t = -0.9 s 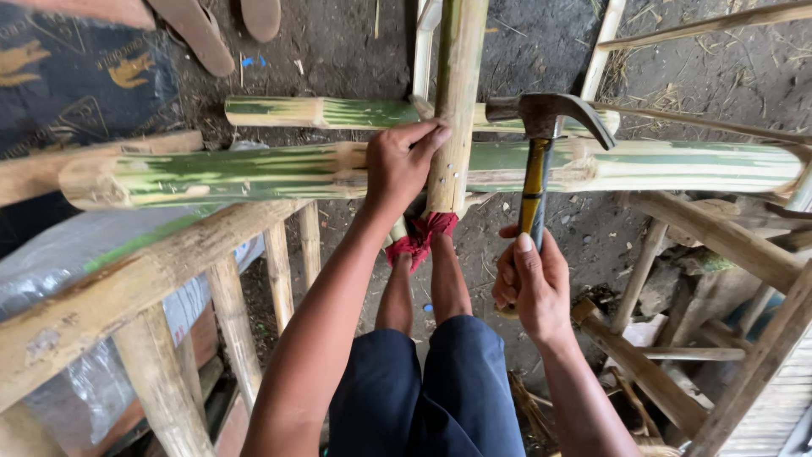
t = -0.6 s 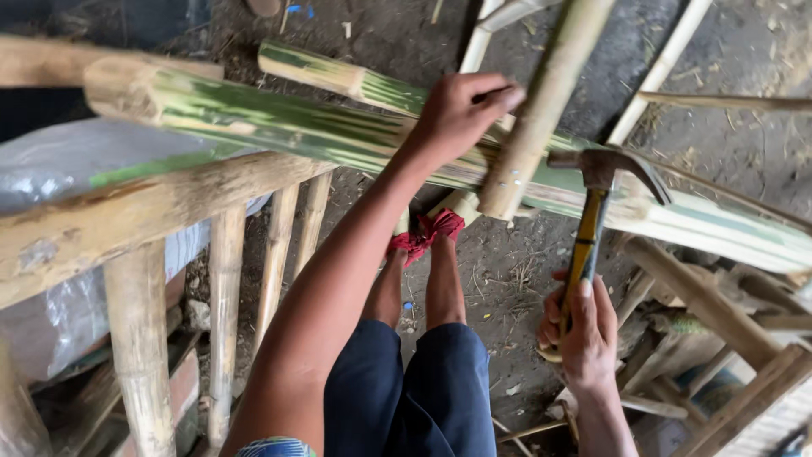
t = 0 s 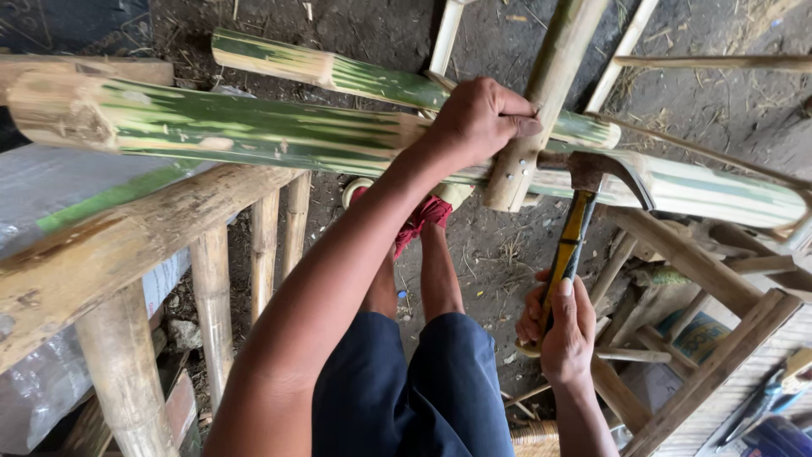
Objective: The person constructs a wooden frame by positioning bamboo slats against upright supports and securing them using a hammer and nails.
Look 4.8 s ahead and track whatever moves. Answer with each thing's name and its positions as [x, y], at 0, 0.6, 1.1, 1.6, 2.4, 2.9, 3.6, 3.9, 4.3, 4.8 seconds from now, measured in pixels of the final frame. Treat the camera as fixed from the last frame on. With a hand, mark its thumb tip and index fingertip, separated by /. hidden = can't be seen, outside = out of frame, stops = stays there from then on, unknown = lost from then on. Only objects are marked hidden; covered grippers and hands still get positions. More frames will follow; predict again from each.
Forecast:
claw hammer with yellow and black handle: [577, 226] [587, 225] [591, 221] [591, 219] [576, 193] [700, 276] [703, 234] [641, 214] [563, 194] [759, 138]
small metal nail: [537, 112] [534, 116] [532, 111] [540, 121] [531, 129] [525, 134] hidden hidden hidden hidden
small metal nail: hidden hidden hidden hidden hidden hidden hidden hidden [472, 82] [665, 180]
left hand: [534, 126]/[535, 122] [534, 130]/[535, 113] [535, 124]/[536, 111] [537, 130]/[522, 128] [525, 129]/[521, 140] [512, 154]/[518, 119] [501, 184]/[502, 95] [485, 135]/[485, 86] [458, 79]/[475, 71] [679, 147]/[690, 142]
right hand: [568, 282]/[540, 278] [578, 286]/[548, 278] [583, 287]/[552, 277] [581, 289]/[553, 279] [587, 282]/[582, 291] [619, 316]/[603, 311] [592, 249]/[584, 253] [600, 267]/[584, 263] [573, 255]/[574, 255] [665, 200]/[662, 194]

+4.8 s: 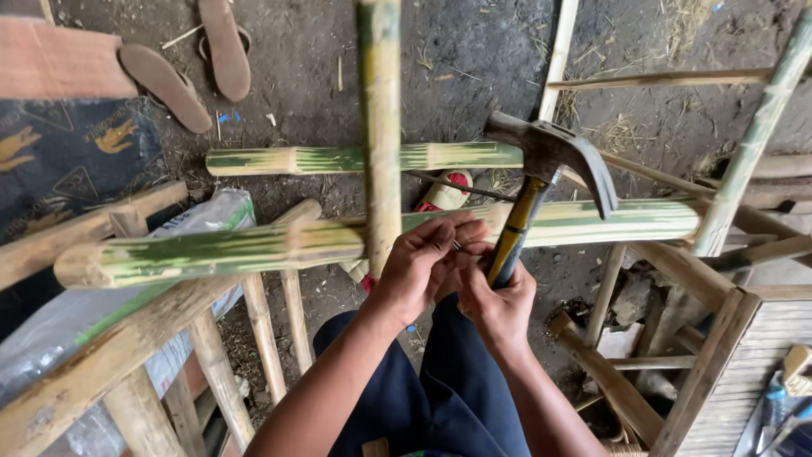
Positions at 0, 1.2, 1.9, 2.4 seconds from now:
claw hammer with yellow and black handle: [527, 201] [469, 159] [452, 175] [460, 161]
left hand: [446, 226]/[471, 214] [337, 152]/[338, 152] [379, 220]/[382, 220] [371, 229]/[370, 230]
right hand: [465, 260]/[466, 254] [495, 192]/[492, 208] [490, 200]/[496, 221] [496, 181]/[496, 193]

